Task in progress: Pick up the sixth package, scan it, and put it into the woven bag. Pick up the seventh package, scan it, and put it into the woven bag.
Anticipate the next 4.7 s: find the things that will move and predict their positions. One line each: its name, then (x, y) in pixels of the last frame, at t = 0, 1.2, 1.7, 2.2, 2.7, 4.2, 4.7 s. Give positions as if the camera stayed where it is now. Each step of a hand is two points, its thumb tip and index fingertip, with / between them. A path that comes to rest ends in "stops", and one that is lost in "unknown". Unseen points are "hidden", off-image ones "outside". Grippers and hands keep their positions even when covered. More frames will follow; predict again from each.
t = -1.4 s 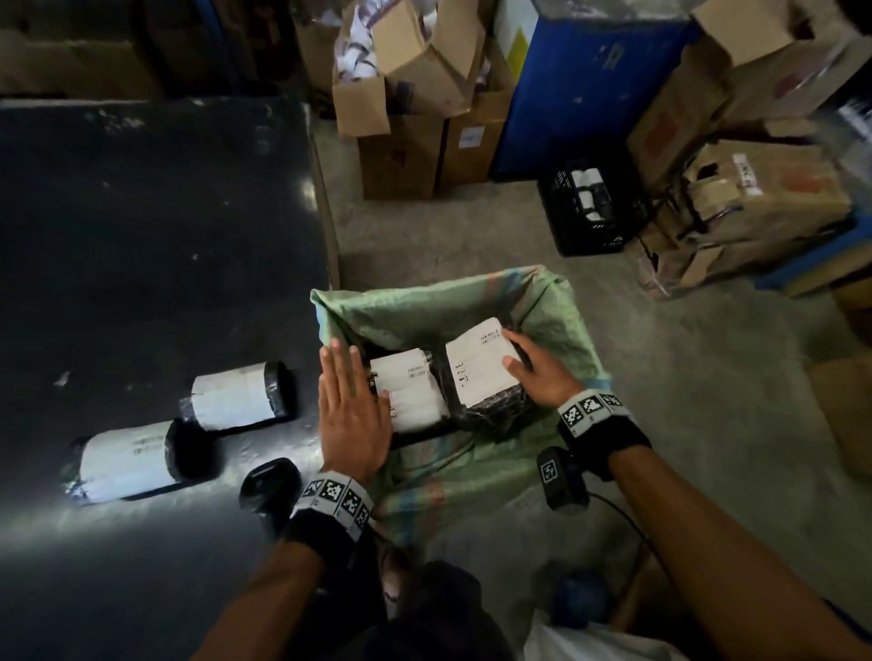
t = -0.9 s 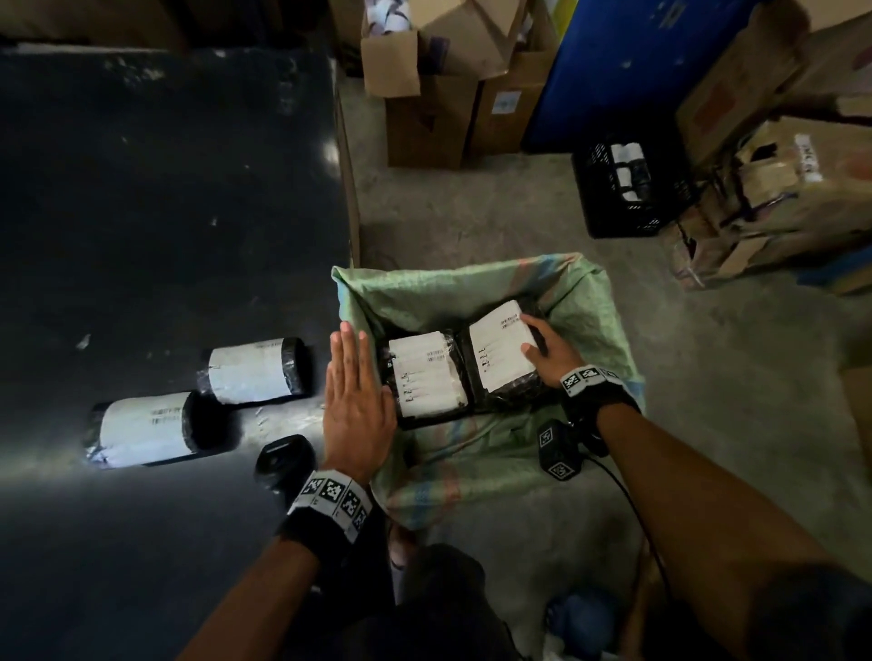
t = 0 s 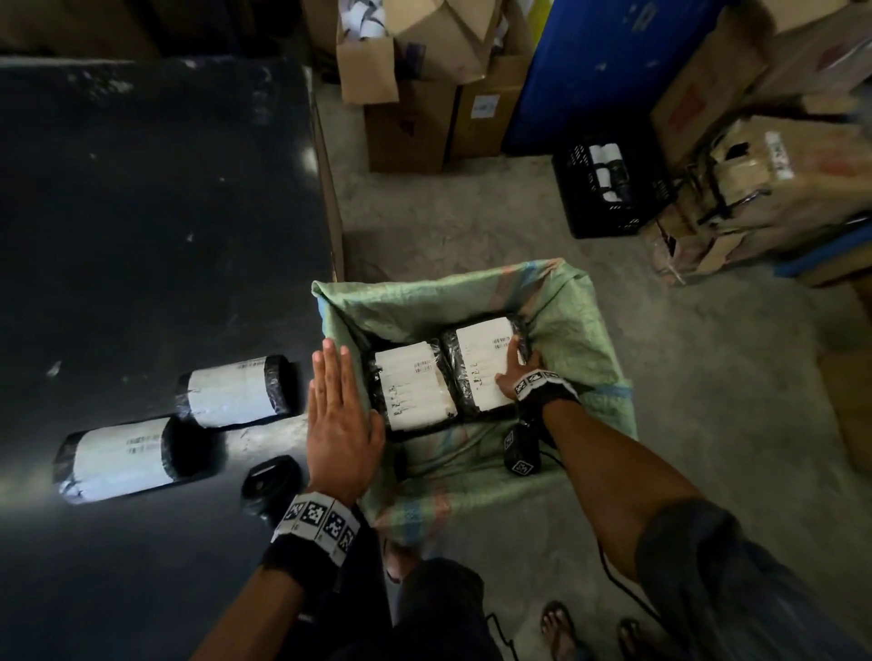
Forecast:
black roll package with white label: (125, 458) (125, 458) (130, 461) (119, 469) (127, 473) (32, 396) (27, 394)
black handheld barcode scanner: (271, 492) (271, 492) (271, 492) (270, 493) (269, 495) outside outside
left hand: (370, 415)/(340, 353) (36, 500)/(29, 465) (77, 462)/(71, 428) (83, 479)/(62, 432) (108, 497)/(79, 446) (22, 430)/outside (25, 428)/outside
right hand: (498, 374)/(517, 335) (223, 535)/(260, 482) (230, 528)/(272, 472) (240, 523)/(259, 475) (243, 519)/(249, 481) outside outside

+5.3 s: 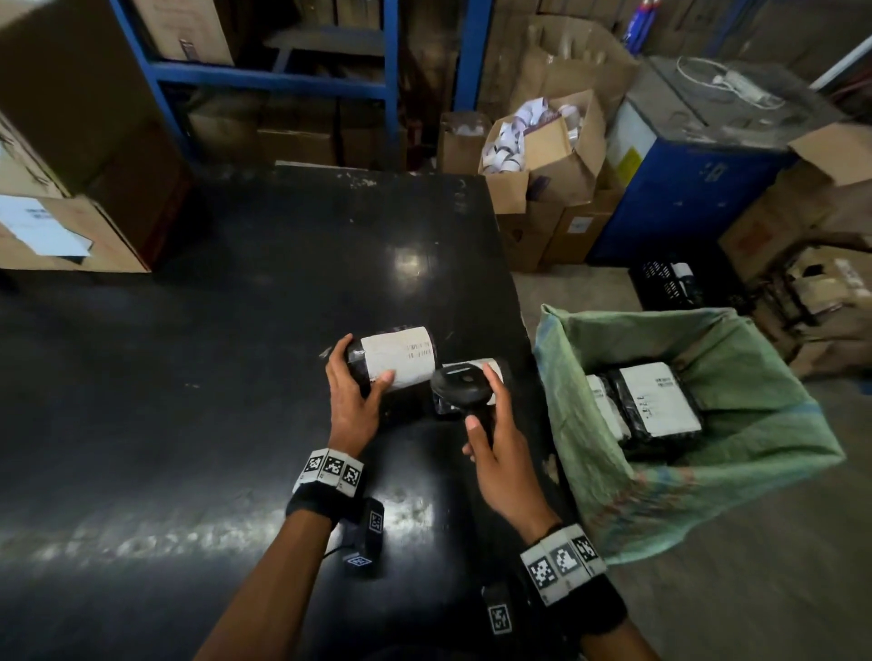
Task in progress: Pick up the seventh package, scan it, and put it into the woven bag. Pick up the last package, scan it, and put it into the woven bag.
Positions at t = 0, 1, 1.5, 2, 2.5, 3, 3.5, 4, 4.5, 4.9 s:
black roll package with white label: (392, 357) (417, 395) (563, 368) (670, 354) (637, 371) (592, 380) (593, 382) (601, 378) stops
black handheld barcode scanner: (463, 395) (481, 466) stops
left hand: (390, 372)/(353, 341) (415, 409)/(371, 374) (555, 381)/(512, 341) (662, 356)/(614, 321) (619, 387)/(588, 358) (608, 394)/(578, 359) (615, 396)/(582, 357) (550, 363)/(529, 333) (445, 383)/(430, 357) (457, 383)/(435, 361)
right hand: (472, 415)/(489, 365) (505, 464)/(517, 428) (600, 376)/(609, 337) (701, 352)/(698, 321) (661, 360)/(656, 342) (612, 367)/(607, 354) (613, 368)/(608, 354) (625, 343)/(616, 323) (519, 433)/(518, 404) (485, 474)/(492, 438)

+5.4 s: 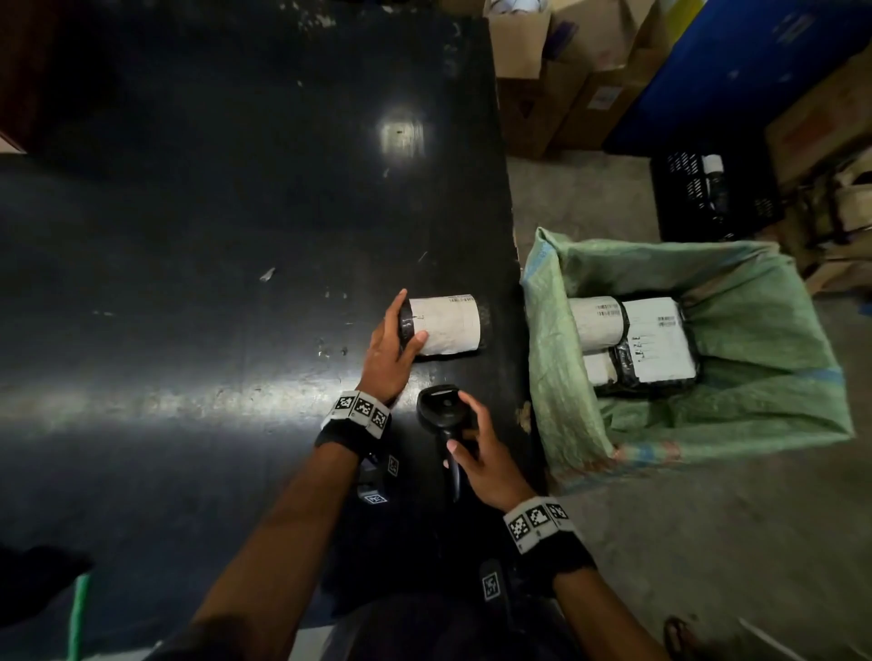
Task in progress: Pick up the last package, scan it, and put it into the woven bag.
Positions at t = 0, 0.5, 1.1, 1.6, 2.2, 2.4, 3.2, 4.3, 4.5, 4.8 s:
black roll package with white label: (443, 324) (454, 326) (442, 315) (454, 292) (464, 287) (463, 287) (454, 292) (404, 365) (410, 363) (438, 351)
black handheld barcode scanner: (444, 416) (446, 416) (466, 388) (502, 339) (514, 339) (513, 338) (507, 338) (472, 417) stops
left hand: (426, 331)/(404, 293) (438, 340)/(419, 303) (428, 327)/(413, 288) (440, 304)/(423, 263) (448, 302)/(424, 254) (448, 302)/(423, 254) (440, 308)/(413, 260) (393, 392)/(354, 342) (398, 393)/(355, 343) (425, 378)/(389, 329)
right hand: (447, 444)/(458, 394) (448, 445)/(458, 398) (472, 423)/(488, 370) (511, 389)/(546, 320) (518, 396)/(559, 321) (519, 392)/(558, 318) (513, 392)/(557, 315) (481, 443)/(492, 395) (478, 442)/(491, 396) (517, 405)/(534, 358)

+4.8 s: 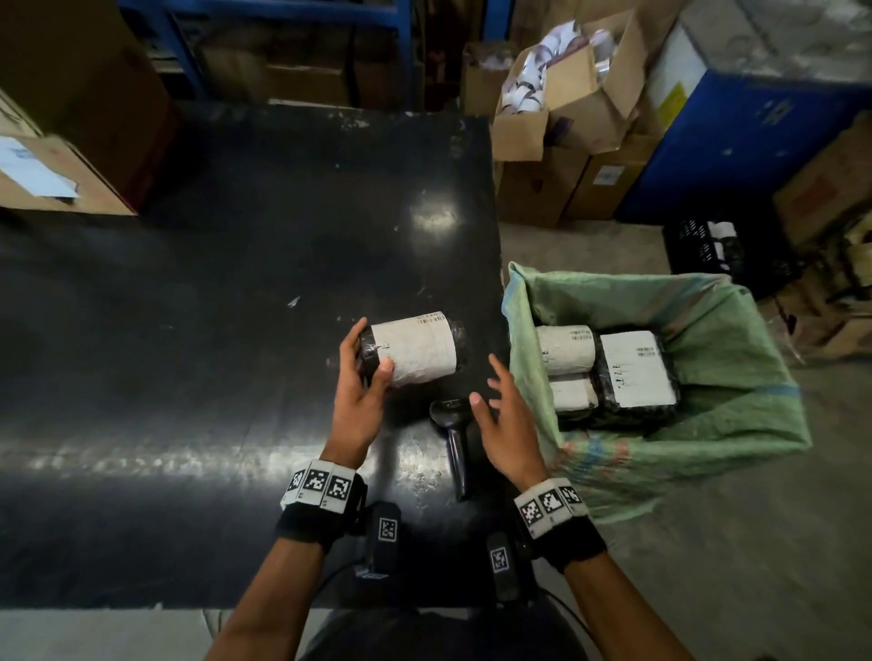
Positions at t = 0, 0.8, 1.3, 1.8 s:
black roll package with white label: (410, 349) (634, 313) (660, 340) (639, 343)
left hand: (390, 359)/(365, 321) (593, 302)/(570, 274) (567, 354)/(542, 317) (566, 356)/(545, 320)
right hand: (473, 395)/(490, 356) (663, 320)/(674, 283) (675, 341)/(682, 317) (659, 339)/(664, 318)

